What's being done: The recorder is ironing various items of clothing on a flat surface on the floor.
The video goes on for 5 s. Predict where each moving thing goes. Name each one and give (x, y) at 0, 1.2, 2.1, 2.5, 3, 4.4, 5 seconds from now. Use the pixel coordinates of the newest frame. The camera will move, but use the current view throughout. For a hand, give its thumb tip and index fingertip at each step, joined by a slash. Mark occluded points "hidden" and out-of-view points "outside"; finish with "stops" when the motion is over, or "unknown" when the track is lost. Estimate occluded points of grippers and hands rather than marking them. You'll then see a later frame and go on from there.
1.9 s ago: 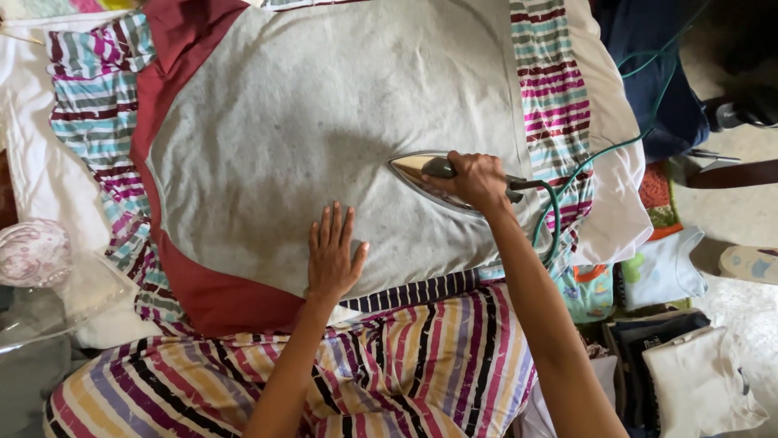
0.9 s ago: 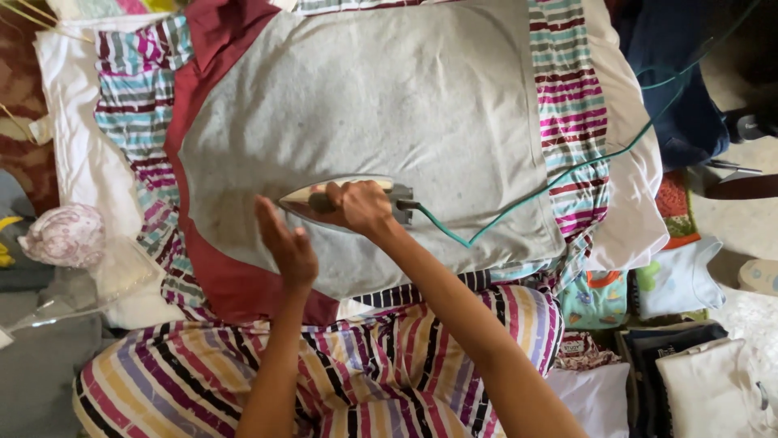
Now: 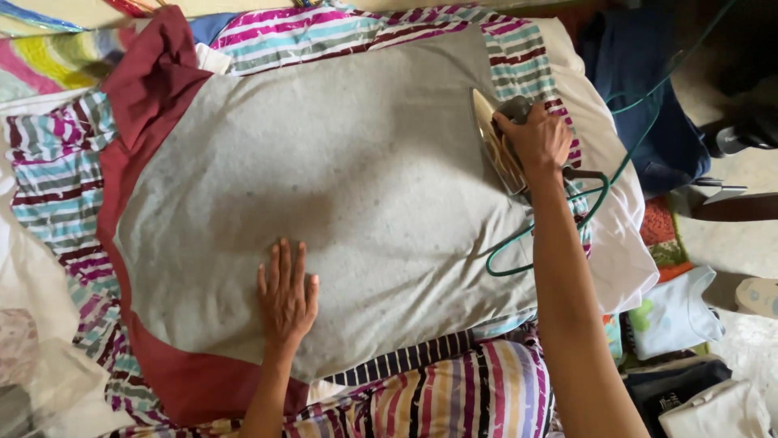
electric iron with green cord: (511, 144) (529, 117) (529, 117) (529, 117) (529, 117) (544, 107) (288, 241)
grey T-shirt with maroon sleeves: (316, 207) (339, 207) (310, 199) (292, 175) (299, 159) (298, 165) (277, 172)
left hand: (314, 276)/(299, 244) (210, 379)/(196, 378) (196, 421)/(152, 378) (55, 310)/(44, 275) (46, 204)/(40, 188) (100, 318)/(99, 313) (100, 320)/(81, 318)
right hand: (495, 118)/(533, 123) (522, 268)/(545, 258) (551, 234)/(554, 225) (533, 193)/(537, 176) (488, 137)/(496, 138) (489, 152)/(523, 145) (197, 296)/(232, 265)

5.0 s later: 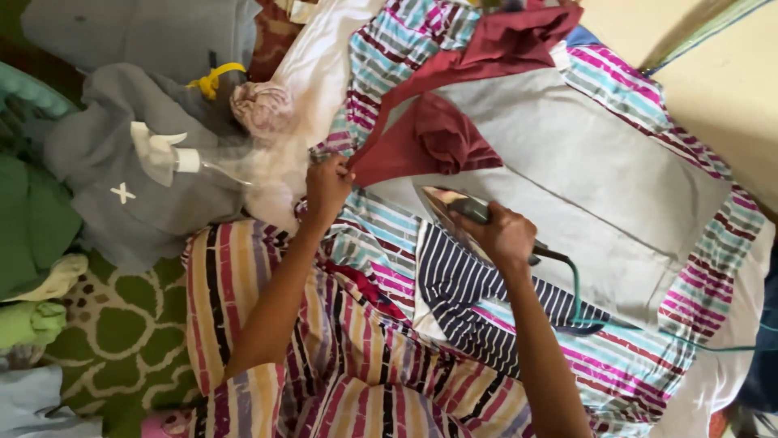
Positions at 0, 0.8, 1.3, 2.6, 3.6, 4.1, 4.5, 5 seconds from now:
electric iron with green cord: (477, 225) (411, 200) (520, 227) (589, 245) (589, 245) (589, 245) (562, 247) (629, 298)
grey T-shirt with maroon sleeves: (523, 176) (524, 180) (548, 190) stops
left hand: (352, 173)/(347, 161) (350, 185)/(348, 173) (442, 208)/(432, 177) (491, 242)/(489, 206) (498, 244)/(497, 208) stops
right hand: (452, 219)/(486, 219) (382, 197)/(417, 187) (507, 212)/(541, 228) (553, 327)/(562, 315) (668, 331)/(682, 323) (584, 257)/(618, 247) (538, 226)/(567, 238) (609, 274)/(638, 295)

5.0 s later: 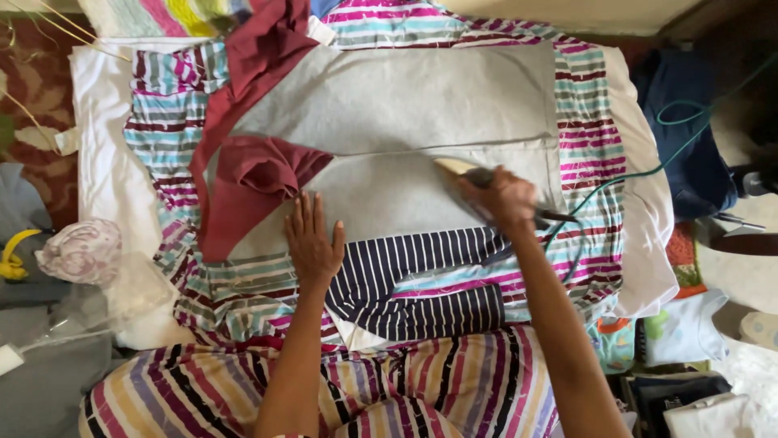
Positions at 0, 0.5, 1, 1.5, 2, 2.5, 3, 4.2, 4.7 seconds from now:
electric iron with green cord: (489, 195) (532, 200) (558, 167) (537, 185) (499, 185) (499, 185) (499, 185) (520, 186) (407, 172)
grey T-shirt with maroon sleeves: (383, 144) (383, 144) (383, 144) (383, 144) (380, 149) (388, 147) (369, 143) (375, 140) (377, 127)
left hand: (338, 222)/(315, 195) (341, 222)/(318, 194) (338, 227)/(316, 197) (332, 212)/(305, 185) (253, 176)/(229, 160) (250, 146)/(254, 138) (245, 156)/(230, 146) (246, 209)/(192, 172) (250, 237)/(211, 226)
right hand: (460, 185)/(498, 186) (510, 185)/(544, 190) (535, 143)/(575, 155) (517, 177)/(553, 170) (292, 187)/(295, 159) (320, 143)/(319, 129) (315, 141)/(294, 129) (501, 174)/(554, 151) (412, 171)/(437, 159)

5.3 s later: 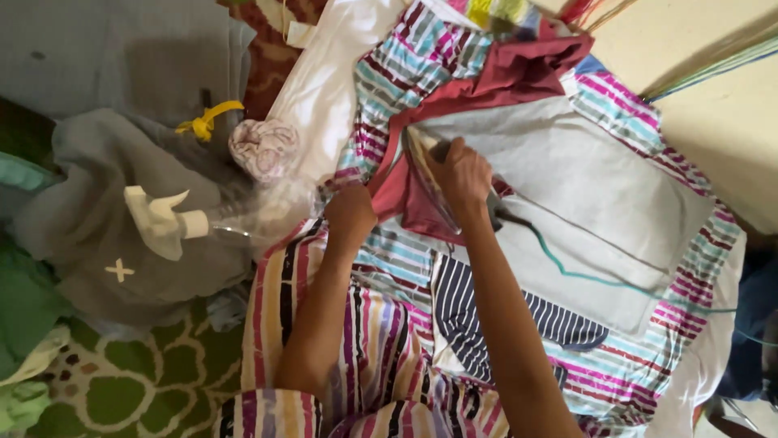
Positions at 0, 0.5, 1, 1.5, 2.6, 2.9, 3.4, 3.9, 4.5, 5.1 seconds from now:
electric iron with green cord: (447, 176) (501, 219) (468, 234) (452, 233) (471, 266) (464, 221) (500, 243) (560, 277) (571, 217) (511, 157)
grey T-shirt with maroon sleeves: (535, 201) (548, 205) (547, 208) (547, 210) (552, 227) (546, 219) stops
left hand: (363, 202)/(360, 197) (367, 208)/(362, 200) (368, 199)/(364, 191) (365, 188)/(349, 169) (377, 172)/(365, 156) (383, 173)/(373, 150) (448, 227)/(447, 185) (473, 238)/(471, 190) (442, 186)/(424, 148) (447, 187)/(415, 140)
right hand: (424, 154)/(456, 154) (481, 188)/(514, 189) (451, 218)/(476, 208) (417, 226)/(435, 210) (446, 245)/(469, 243) (435, 197)/(465, 188) (466, 216)/(491, 218) (535, 244)/(558, 262) (540, 191)/(568, 203) (458, 152)/(479, 139)

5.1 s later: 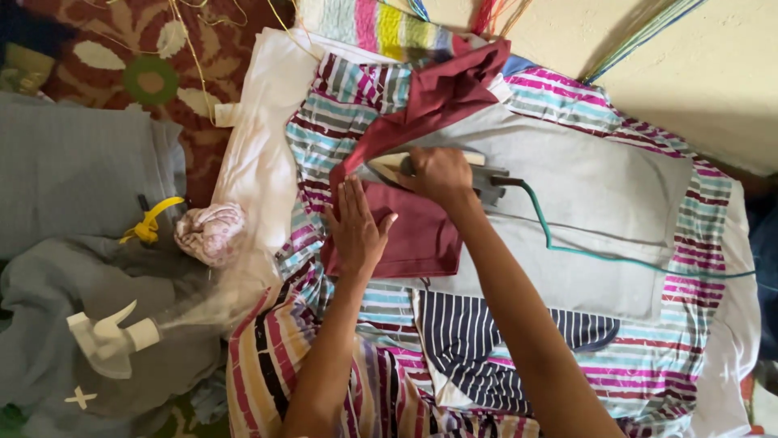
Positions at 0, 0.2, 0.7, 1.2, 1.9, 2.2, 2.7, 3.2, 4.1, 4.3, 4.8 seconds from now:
electric iron with green cord: (438, 176) (441, 178) (459, 182) (477, 168) (520, 146) (538, 144) (526, 272) (549, 273) (691, 330) stops
grey T-shirt with maroon sleeves: (511, 209) (511, 209) (511, 209) (511, 209) (511, 209) (511, 209) (511, 209) (511, 209) (511, 209) (505, 205) (490, 214)
left hand: (398, 213)/(353, 177) (399, 216)/(355, 179) (402, 215)/(355, 180) (401, 217)/(354, 180) (402, 217)/(355, 178) (404, 216)/(356, 180) (441, 254)/(415, 204) (441, 258)/(424, 210) (427, 130)/(412, 97) (420, 79)/(396, 48) (408, 16)/(397, 29)
right hand: (398, 177)/(416, 159) (399, 176)/(421, 162) (418, 182)/(441, 170) (444, 155)/(469, 149) (488, 119)/(525, 124) (511, 122)/(545, 121) (505, 254)/(536, 262) (533, 241)/(556, 254) (686, 254)/(720, 250) (655, 174)/(658, 154) (631, 182)/(638, 174)

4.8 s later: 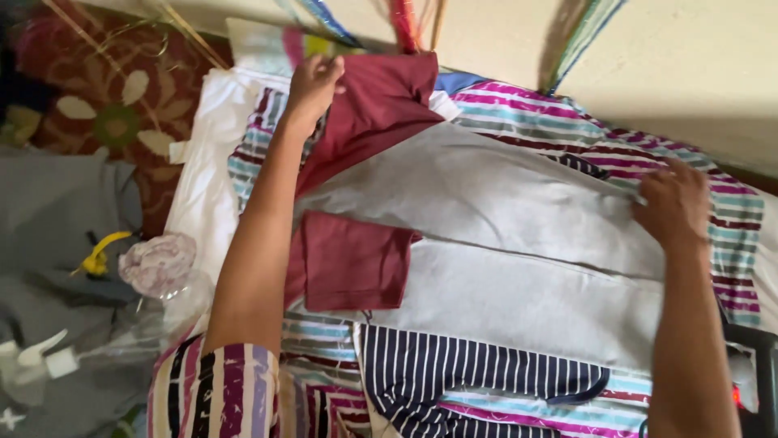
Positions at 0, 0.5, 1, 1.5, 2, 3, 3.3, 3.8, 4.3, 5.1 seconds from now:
electric iron with green cord: (748, 377) (748, 377) (748, 377) (748, 377) (745, 387) (325, 228) (350, 253) (334, 244) (389, 288) (374, 260)
grey T-shirt with maroon sleeves: (474, 243) (476, 274) (458, 282) (461, 296) (475, 312) (475, 282) (471, 277) (466, 278) (463, 295) (463, 295)
left hand: (341, 58)/(339, 71) (261, 300)/(269, 302) (275, 325)/(275, 317) (366, 270)/(361, 238) (308, 244)/(285, 216) (335, 295)/(316, 292) (333, 283)/(318, 291) (326, 286)/(315, 290) (334, 281)/(318, 252) (354, 288)/(318, 249)
right hand: (634, 199)/(642, 189) (652, 335)/(652, 325) (639, 357)/(635, 340) (607, 336)/(624, 320) (750, 363)/outside (301, 211)/(334, 198) (324, 243)/(360, 229) (312, 237)/(351, 222) (363, 283)/(401, 271) (357, 252)/(396, 245)

